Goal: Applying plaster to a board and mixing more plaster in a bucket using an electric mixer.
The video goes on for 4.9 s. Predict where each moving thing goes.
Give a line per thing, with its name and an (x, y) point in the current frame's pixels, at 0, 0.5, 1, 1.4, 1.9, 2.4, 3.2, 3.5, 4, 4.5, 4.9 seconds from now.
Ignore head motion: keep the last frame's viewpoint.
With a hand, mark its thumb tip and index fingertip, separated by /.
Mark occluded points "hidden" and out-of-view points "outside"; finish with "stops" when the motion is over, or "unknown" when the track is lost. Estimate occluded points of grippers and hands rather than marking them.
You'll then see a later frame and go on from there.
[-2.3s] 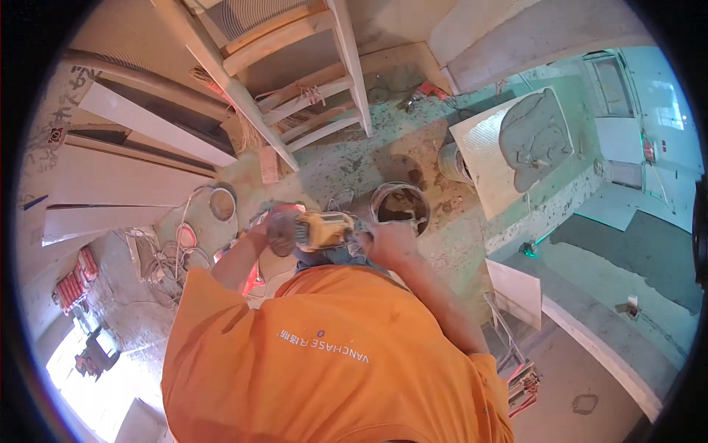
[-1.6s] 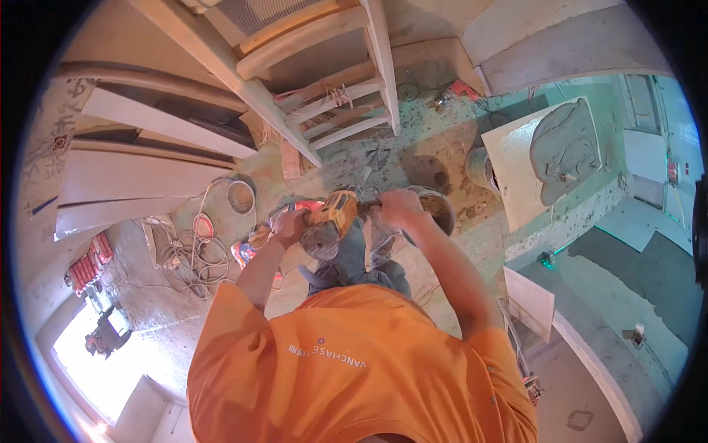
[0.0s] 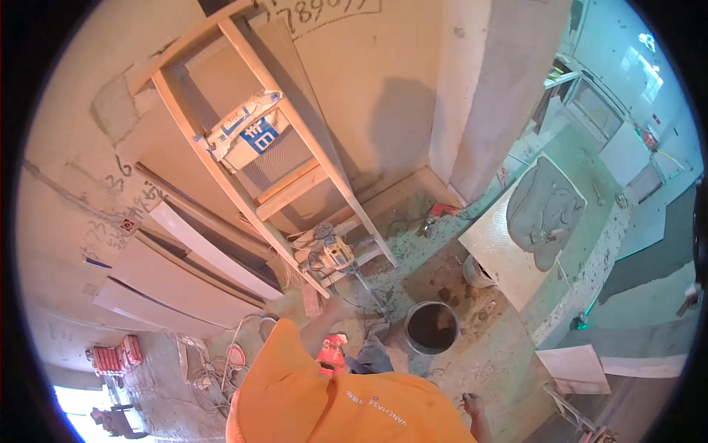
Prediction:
plaster bucket with red label: (431, 328) (431, 328) (431, 328) (431, 328) (431, 328) (431, 328) (431, 328) (433, 323) (445, 307) (450, 304) (452, 295)
plastering trowel: (547, 236) (547, 236) (547, 236) (547, 236) (547, 236) (535, 236) (470, 324) (434, 315) (439, 320) (443, 325) (459, 292)
left hand: (344, 308)/(342, 302) (374, 356)/(370, 341) (430, 330)/(426, 329) (498, 312)/(495, 306) (453, 387)/(445, 385) (497, 373)/(486, 371) (403, 363)/(398, 368) (407, 331)/(405, 336) (438, 308)/(428, 309) (432, 315)/(424, 316) (429, 303)/(421, 306)
right hand: (463, 396)/(460, 400) (476, 425)/(476, 424) (510, 340)/(508, 336) (523, 302)/(521, 298) (554, 308)/(555, 310) (547, 235)/(550, 232) (488, 327)/(489, 324) (446, 311)/(448, 308) (446, 314)/(448, 313) (441, 329)/(442, 330) (472, 298)/(473, 298)

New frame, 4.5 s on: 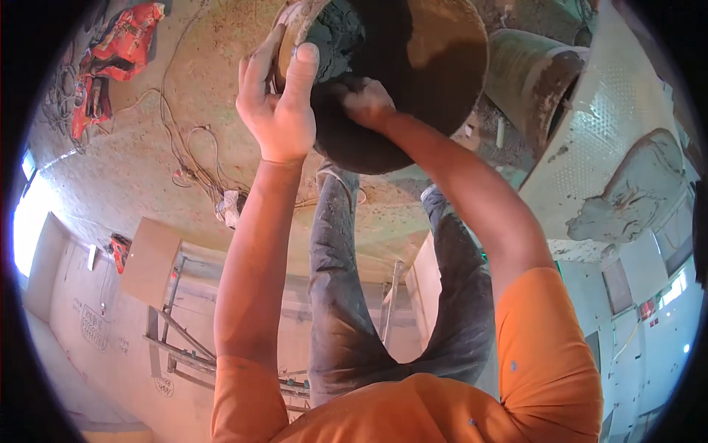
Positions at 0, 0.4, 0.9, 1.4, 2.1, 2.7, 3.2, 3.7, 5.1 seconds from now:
plaster bucket with red label: (387, 72) (436, 54) (476, 52) (445, 46) (441, 45) (478, 47) (495, 47) (477, 43) (454, 55)
plastering trowel: (341, 89) (685, 281) (628, 265) (583, 201) (404, 73) hidden hidden hidden (412, 64)
left hand: (300, 51)/(284, 35) (334, 4)/outside outside outside outside outside outside outside outside
right hand: (334, 89)/(339, 88) (464, 124)/(467, 123) (574, 230)/(568, 236) (427, 42)/(427, 36) (379, 83)/(389, 84) (571, 176)/(574, 173) (578, 207)/(577, 201) (374, 33)/(373, 24) (386, 74)/(390, 74)

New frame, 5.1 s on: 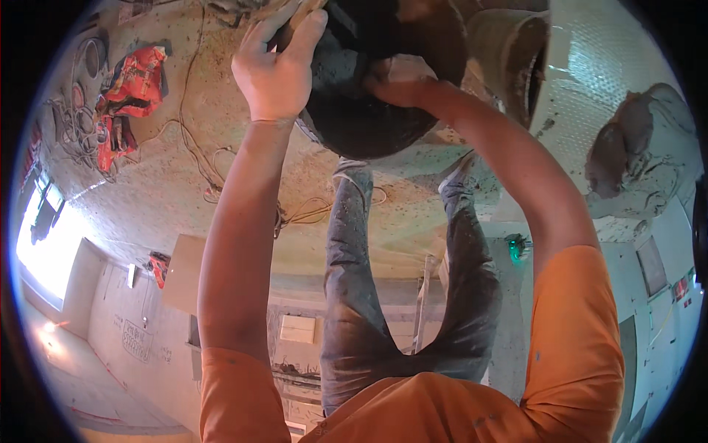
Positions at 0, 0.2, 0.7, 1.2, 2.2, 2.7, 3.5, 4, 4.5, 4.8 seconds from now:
plaster bucket with red label: (374, 64) (386, 54) (403, 48) (377, 52) (391, 57) (392, 44) (375, 61) (352, 71) (350, 85) (356, 89)
plastering trowel: (352, 80) (383, 65) (612, 195) (385, 25) (355, 77) (597, 155) (354, 37) (348, 60) (343, 80) (341, 90)
left hand: (312, 17)/(299, 8) (312, 8)/(293, 1) (359, 6)/outside (350, 4)/outside (325, 28)/(303, 21) (309, 15)/(288, 16) (338, 25)/(317, 11) (332, 58)/(314, 35) (306, 58)/(281, 41) (302, 71)/(281, 55)
right hand: (369, 81)/(376, 78) (417, 86)/(426, 86) (597, 216)/(598, 219) (426, 49)/(429, 45) (374, 99)/(387, 101) (587, 200)/(590, 198) (361, 41)/(362, 36) (351, 69)/(353, 57) (362, 78)/(363, 73) (352, 89)/(357, 84)

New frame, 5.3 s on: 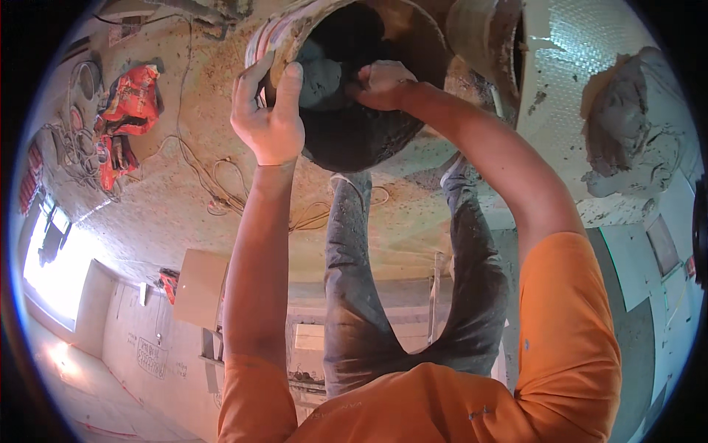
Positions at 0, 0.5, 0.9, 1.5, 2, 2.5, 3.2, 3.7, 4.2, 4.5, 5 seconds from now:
plaster bucket with red label: (356, 78) (226, 99) (254, 94) stops
plastering trowel: (330, 84) (520, 135) (595, 172) (581, 131) (619, 178) (571, 151) (625, 126) (580, 43) (603, 36) (548, 87) (606, 150)
left hand: (290, 67)/(273, 55) (187, 133)/(173, 137) (357, 269)/(339, 244) (417, 247)/(407, 231) (421, 232)/(407, 219) (411, 233)/(397, 222) (416, 233)/(403, 221) (419, 233)/(404, 221) (418, 233)/(405, 221) (424, 232)/(410, 220) (419, 232)/(404, 222)
right hand: (352, 88)/(363, 88) (549, 186)/(558, 178) (589, 212)/(581, 210) (580, 159)/(562, 169) (603, 194)/(591, 200) (572, 188)/(575, 189) (614, 141)/(613, 146) (602, 78)/(599, 87) (604, 58)/(597, 74) (556, 135)/(554, 135) (605, 178)/(601, 185)

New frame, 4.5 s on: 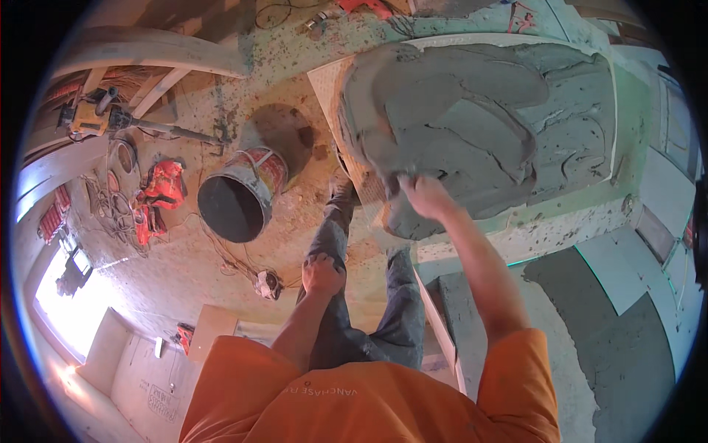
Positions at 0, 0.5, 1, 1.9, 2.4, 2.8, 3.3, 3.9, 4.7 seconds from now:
plastering trowel: (389, 158) (493, 175) (392, 234) (523, 219) (481, 170) (553, 142) (527, 92) (506, 85) (335, 75)
left hand: (337, 270)/(331, 264) (337, 271)/(329, 266) (336, 271)/(327, 266) (333, 270)/(326, 265) (335, 269)/(327, 264) (334, 272)/(327, 267) (330, 268)/(323, 263) (328, 258)/(320, 255) (329, 260)/(323, 258)
right hand: (397, 189)/(409, 188) (495, 199)/(502, 206) (405, 254)/(398, 263) (508, 233)/(508, 239) (490, 186)/(487, 192) (545, 148)/(537, 151) (529, 116)/(533, 124) (510, 105)/(516, 116) (351, 93)/(360, 100)

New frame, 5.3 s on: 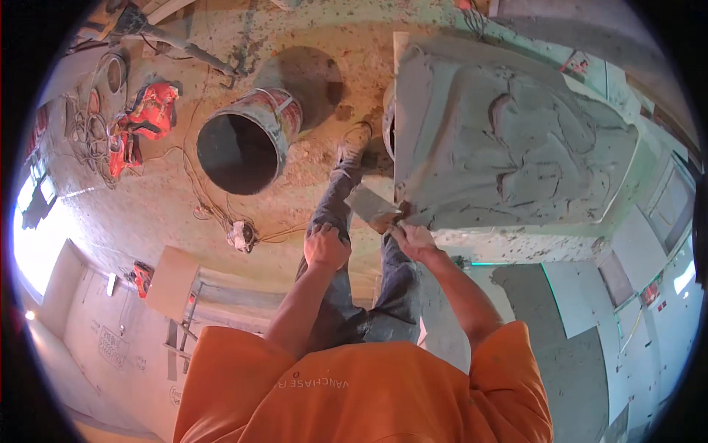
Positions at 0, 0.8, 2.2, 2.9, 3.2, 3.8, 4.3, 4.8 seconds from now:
plastering trowel: (376, 210) (408, 196) (588, 139) (583, 198) (580, 204) (461, 152) (389, 67) (388, 233)
left hand: (342, 242)/(334, 235) (337, 244)/(328, 237) (367, 236)/(356, 232) (368, 234)/(356, 227) (365, 240)/(352, 234) (360, 240)/(351, 237) (344, 239)/(334, 234) (343, 240)/(335, 238)
right hand: (395, 230)/(402, 232) (428, 220)/(434, 218) (582, 155)/(581, 160) (580, 215)/(577, 217) (579, 212)/(574, 212) (471, 181)/(464, 183) (411, 96)/(415, 94) (404, 247)/(414, 247)

